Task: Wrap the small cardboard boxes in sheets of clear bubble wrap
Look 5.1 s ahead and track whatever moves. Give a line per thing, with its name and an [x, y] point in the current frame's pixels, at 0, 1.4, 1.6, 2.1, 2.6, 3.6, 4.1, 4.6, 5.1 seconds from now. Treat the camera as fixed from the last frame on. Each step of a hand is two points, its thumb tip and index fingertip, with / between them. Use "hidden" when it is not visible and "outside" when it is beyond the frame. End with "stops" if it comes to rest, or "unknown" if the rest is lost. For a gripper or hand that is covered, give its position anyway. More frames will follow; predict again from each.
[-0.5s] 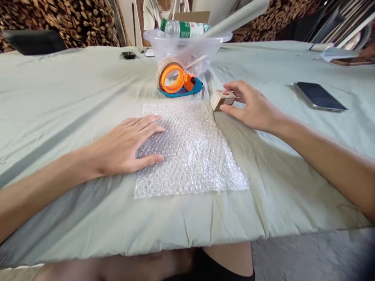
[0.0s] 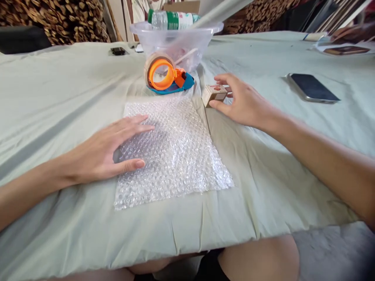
small cardboard box: [214, 95] [214, 95] [214, 95] [214, 95] [214, 95] [216, 98] [170, 119] [167, 117] [168, 116]
left hand: [146, 163]/[154, 133] [148, 153]/[152, 130] [150, 151]/[151, 132] [144, 142]/[147, 123] [148, 147]/[152, 123] [144, 147]/[149, 127] [145, 147]/[148, 127] [144, 143]/[144, 117] [144, 145]/[142, 117]
right hand: [208, 105]/[209, 82] [213, 103]/[208, 87] [213, 103]/[210, 81] [211, 93]/[204, 70] unknown

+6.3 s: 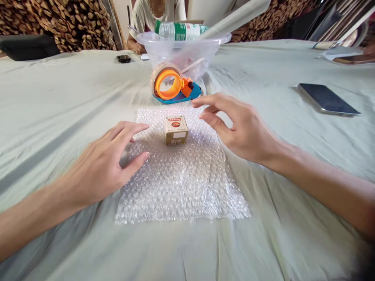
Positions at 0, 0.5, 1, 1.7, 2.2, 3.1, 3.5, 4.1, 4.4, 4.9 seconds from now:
small cardboard box: [176, 130] [176, 130] [176, 130] [176, 130] [176, 130] [177, 130] [174, 132] [177, 133] [173, 134] [171, 137]
clear bubble wrap sheet: [179, 164] [179, 164] [177, 164] [183, 163] [182, 166] [166, 167] [175, 169] [171, 173] [169, 173] [171, 176]
left hand: [146, 151]/[148, 130] [145, 143]/[146, 130] [147, 142]/[145, 132] [153, 146]/[153, 142] [150, 144]/[153, 136] [164, 142]/[160, 132] [161, 151]/[161, 127] [160, 153]/[166, 123] [166, 158]/[174, 125] [162, 149]/[183, 130]
right hand: [199, 118]/[187, 109] [201, 135]/[200, 120] [202, 132]/[202, 122] [206, 124]/[205, 104] [203, 117]/[200, 97] [183, 140]/[192, 130] [186, 141]/[174, 125] [188, 146]/[178, 141] [187, 149]/[170, 139] [189, 147]/[167, 134]

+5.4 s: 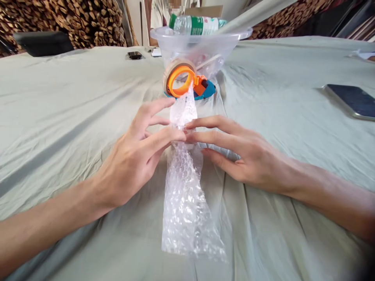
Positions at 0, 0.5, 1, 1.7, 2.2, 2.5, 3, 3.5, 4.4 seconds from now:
clear bubble wrap sheet: [186, 176] [208, 184] [208, 185] [186, 183] [193, 183] [192, 183] [194, 185] [195, 185] [194, 190]
left hand: [165, 138]/[185, 139] [173, 145]/[164, 155] [167, 149]/[185, 151] [186, 142]/[182, 121] [185, 148]/[172, 133] [190, 146]/[178, 133] [198, 146]/[190, 133] [199, 148]/[192, 134] [167, 153]/[186, 144]
right hand: [206, 146]/[183, 141] [205, 154]/[184, 151] [207, 156]/[187, 152] [207, 147]/[189, 150] [198, 136]/[201, 130] [194, 136]/[187, 146] [189, 140]/[187, 147] [189, 142]/[203, 122] [211, 153]/[188, 138]

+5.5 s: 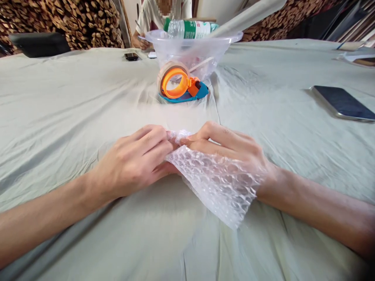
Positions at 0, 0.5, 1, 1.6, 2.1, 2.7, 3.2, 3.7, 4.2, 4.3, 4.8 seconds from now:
clear bubble wrap sheet: [202, 170] [194, 176] [184, 164] [189, 150] [190, 148] [185, 153] [184, 154] [178, 148] [183, 132] [183, 131] [183, 138]
left hand: [179, 157]/[171, 157] [177, 160]/[176, 154] [175, 145]/[164, 157] [183, 150]/[161, 164] [190, 150]/[178, 157] [187, 148]/[177, 113] [184, 148]/[175, 107] [175, 143]/[174, 139] [171, 150]/[184, 118] [171, 149]/[182, 116] [175, 151]/[170, 127]
right hand: [193, 147]/[195, 164] [185, 155]/[189, 158] [185, 160]/[189, 160] [191, 149]/[213, 168] [187, 156]/[204, 172] [178, 165]/[219, 166] [200, 163]/[225, 136] [184, 170]/[177, 152] [186, 146]/[174, 118] [186, 146]/[172, 115] [182, 153]/[174, 127]

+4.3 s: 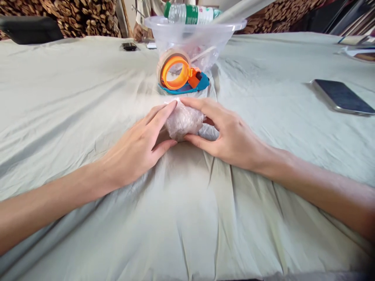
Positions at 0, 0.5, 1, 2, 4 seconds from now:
clear bubble wrap sheet: [184, 120] [184, 128] [186, 129] [190, 138] [184, 138]
left hand: [171, 139]/[183, 104] [175, 141]/[170, 117] [169, 142]/[183, 118] [178, 145]/[185, 127] [177, 150]/[181, 125]
right hand: [186, 136]/[173, 103] [182, 142]/[175, 115] [194, 138]/[170, 115] [214, 123]/[188, 132] outside

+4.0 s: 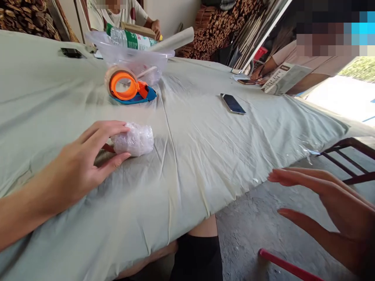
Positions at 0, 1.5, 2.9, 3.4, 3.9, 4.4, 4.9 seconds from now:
strip of clear tape: [255, 182] hidden [132, 120] [128, 121] [129, 118] [134, 122] [134, 125]
left hand: [129, 150]/[131, 129] [123, 144]/[132, 130] [123, 146]/[132, 132] [126, 146]/[135, 134] [125, 145]/[134, 140] [123, 144]/[135, 141] [123, 146]/[131, 146]

